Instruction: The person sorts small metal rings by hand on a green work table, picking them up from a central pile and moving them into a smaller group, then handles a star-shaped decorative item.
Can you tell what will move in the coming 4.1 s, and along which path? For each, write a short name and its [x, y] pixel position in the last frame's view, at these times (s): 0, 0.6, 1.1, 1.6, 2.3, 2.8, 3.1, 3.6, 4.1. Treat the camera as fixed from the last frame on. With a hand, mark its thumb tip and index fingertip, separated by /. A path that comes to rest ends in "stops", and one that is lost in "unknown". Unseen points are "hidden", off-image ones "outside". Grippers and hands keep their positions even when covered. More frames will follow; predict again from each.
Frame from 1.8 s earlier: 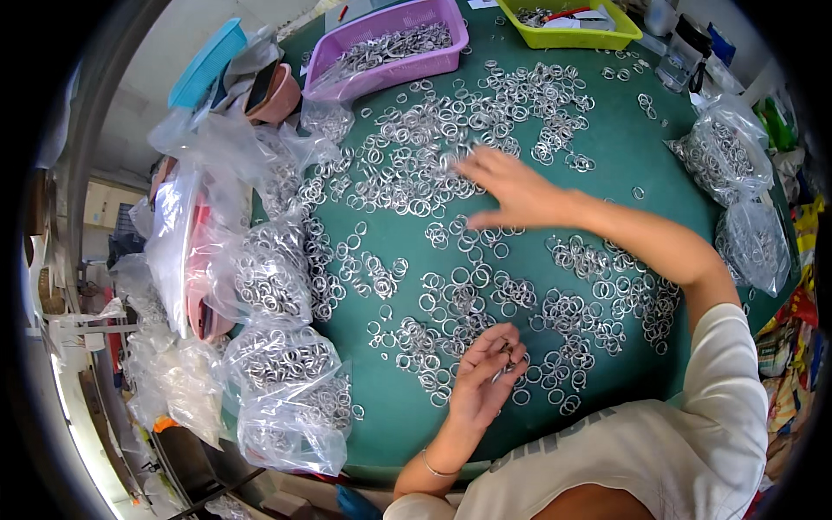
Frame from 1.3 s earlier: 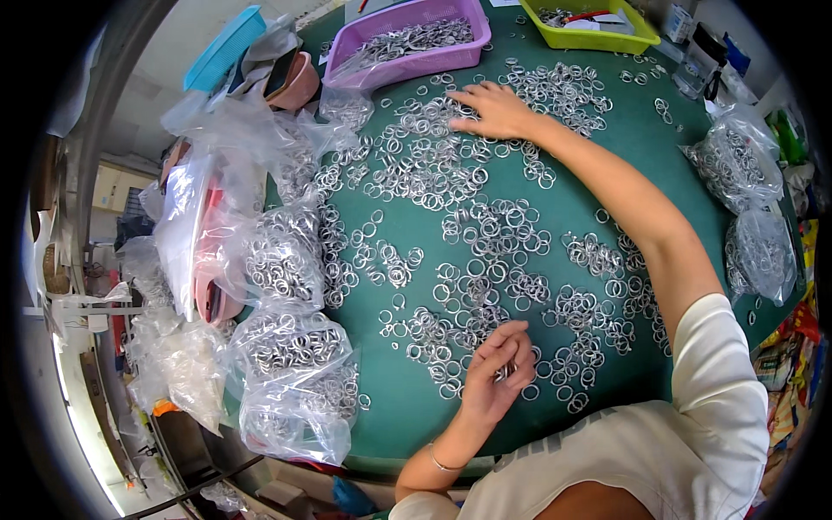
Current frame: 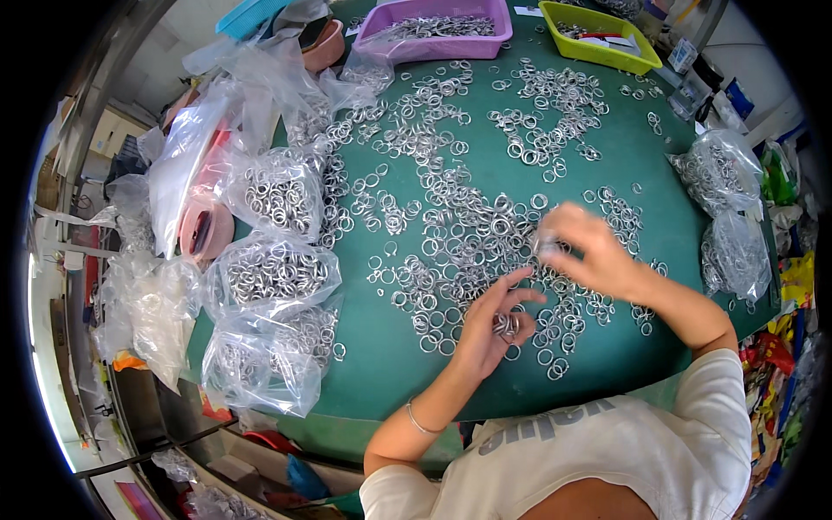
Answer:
handful of silver metal rings: [504, 325] [503, 316] [496, 313] [503, 316] [502, 313] [504, 320] [504, 317] [486, 305] [488, 309]
left hand: [510, 277]/[530, 273] [493, 284]/[521, 269] [485, 282]/[511, 269] [492, 280]/[519, 273] [491, 285]/[509, 272] [499, 290]/[511, 285] [504, 294]/[507, 276] [513, 293]/[510, 279] [516, 296]/[513, 291]
right hand: [540, 271]/[538, 249] [519, 223]/[509, 204] [521, 209]/[520, 195] [517, 239]/[520, 230] [501, 210]/[501, 198] [530, 223]/[533, 217] [533, 224]/[535, 224] [531, 262]/[531, 262] [537, 288]/[531, 278]

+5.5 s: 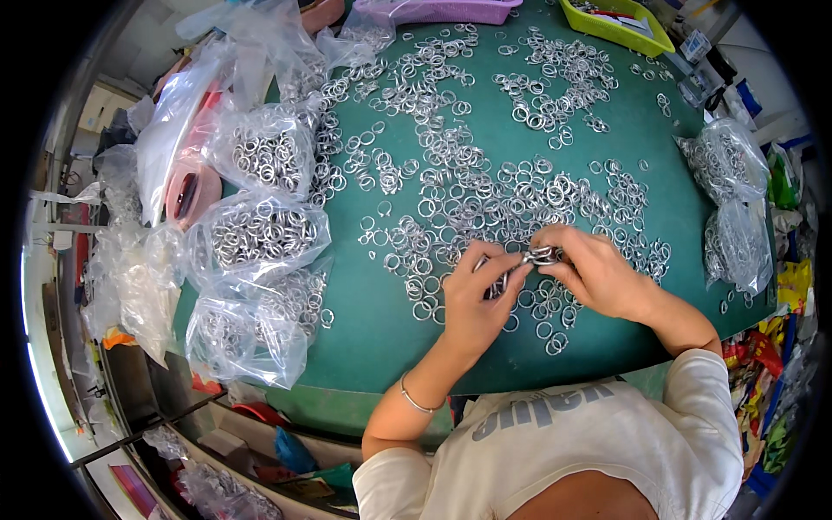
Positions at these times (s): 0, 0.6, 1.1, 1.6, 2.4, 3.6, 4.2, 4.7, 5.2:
handful of silver metal rings: [493, 279] [494, 285] [487, 276] [479, 267] [491, 284] [484, 270] [442, 260] [469, 274] [507, 301]
left hand: [526, 268]/[520, 256] [527, 283]/[526, 273] [477, 238]/[499, 244] [509, 251]/[510, 239] [500, 251]/[516, 250] [510, 259]/[512, 251] [458, 238]/[460, 224] [461, 243]/[479, 216] [518, 265]/[536, 258]
right hand: [541, 269]/[545, 245] [550, 267]/[544, 257] [555, 221]/[532, 221] [529, 228]/[531, 240] [531, 227]/[519, 239] [535, 257]/[532, 255] [493, 204]/[497, 194] [455, 160]/[470, 164] [493, 198]/[491, 185]

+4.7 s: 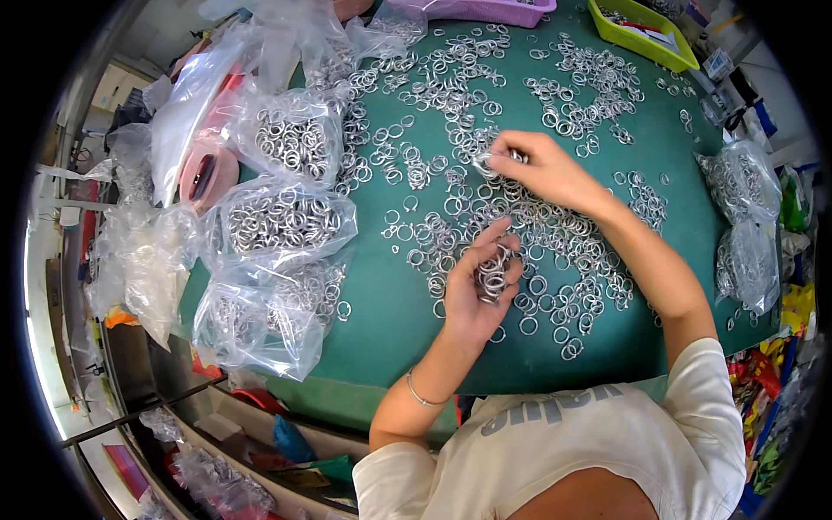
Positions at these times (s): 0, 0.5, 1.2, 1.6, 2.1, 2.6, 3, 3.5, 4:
handful of silver metal rings: [493, 274] [528, 304] [529, 288] [534, 297] [535, 305] [530, 306] [522, 299] [532, 330] [528, 331]
small cluster of silver metal rings: hidden hidden hidden hidden hidden [556, 186] [614, 215] [575, 215] [595, 215]
left hand: [487, 243]/[507, 217] [542, 269]/[559, 264] [517, 251]/[541, 243] [539, 259]/[551, 266] [537, 263]/[550, 278] [531, 264]/[546, 278] [514, 260]/[537, 249] [528, 297]/[545, 285] [523, 299]/[540, 288]
right hand: [488, 160]/[501, 165] [520, 200]/[519, 187] [550, 237]/[542, 221] [461, 199]/[452, 162] [438, 100]/[433, 68] [544, 201]/[543, 178] [595, 219]/[613, 201] [567, 225]/[571, 190] [611, 211]/[596, 205]

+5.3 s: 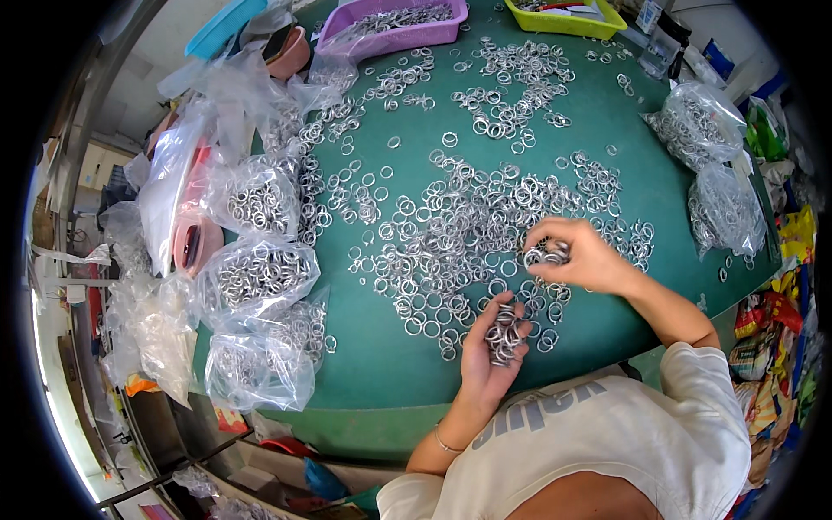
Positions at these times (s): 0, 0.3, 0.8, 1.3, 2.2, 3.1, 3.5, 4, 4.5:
handful of silver metal rings: [503, 334] [510, 331] [509, 331] [508, 331] [508, 325] [247, 276] hidden hidden hidden
small cluster of silver metal rings: [546, 253] [572, 218] [560, 175] [539, 164] hidden hidden hidden hidden hidden
right hand: [537, 271]/[528, 248] [573, 199]/[540, 201] [559, 160]/[537, 165] [531, 169]/[534, 157] [509, 335]/[487, 300] [512, 298]/[488, 255] [523, 255]/[510, 227] [515, 268]/[499, 250] [581, 207]/[577, 195]

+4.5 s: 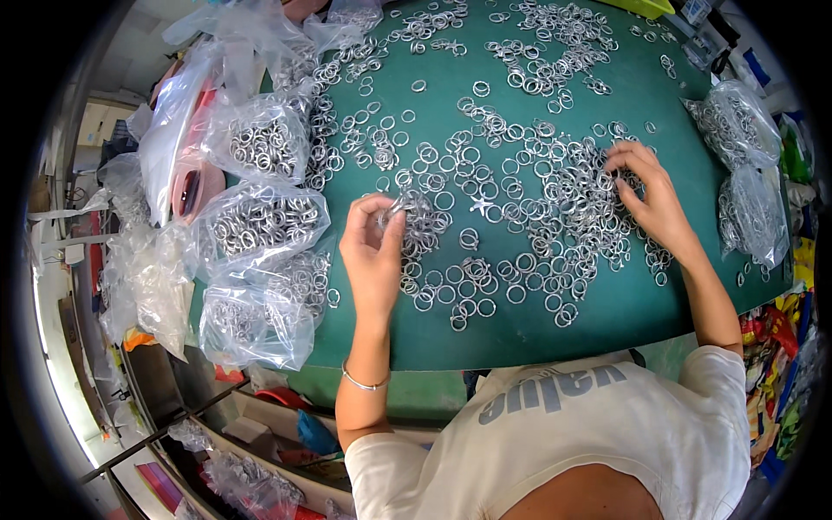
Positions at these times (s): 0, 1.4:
left hand: [399, 213]/[390, 201] [449, 273]/[479, 252]
right hand: [617, 181]/[615, 167] [493, 139]/[483, 141]

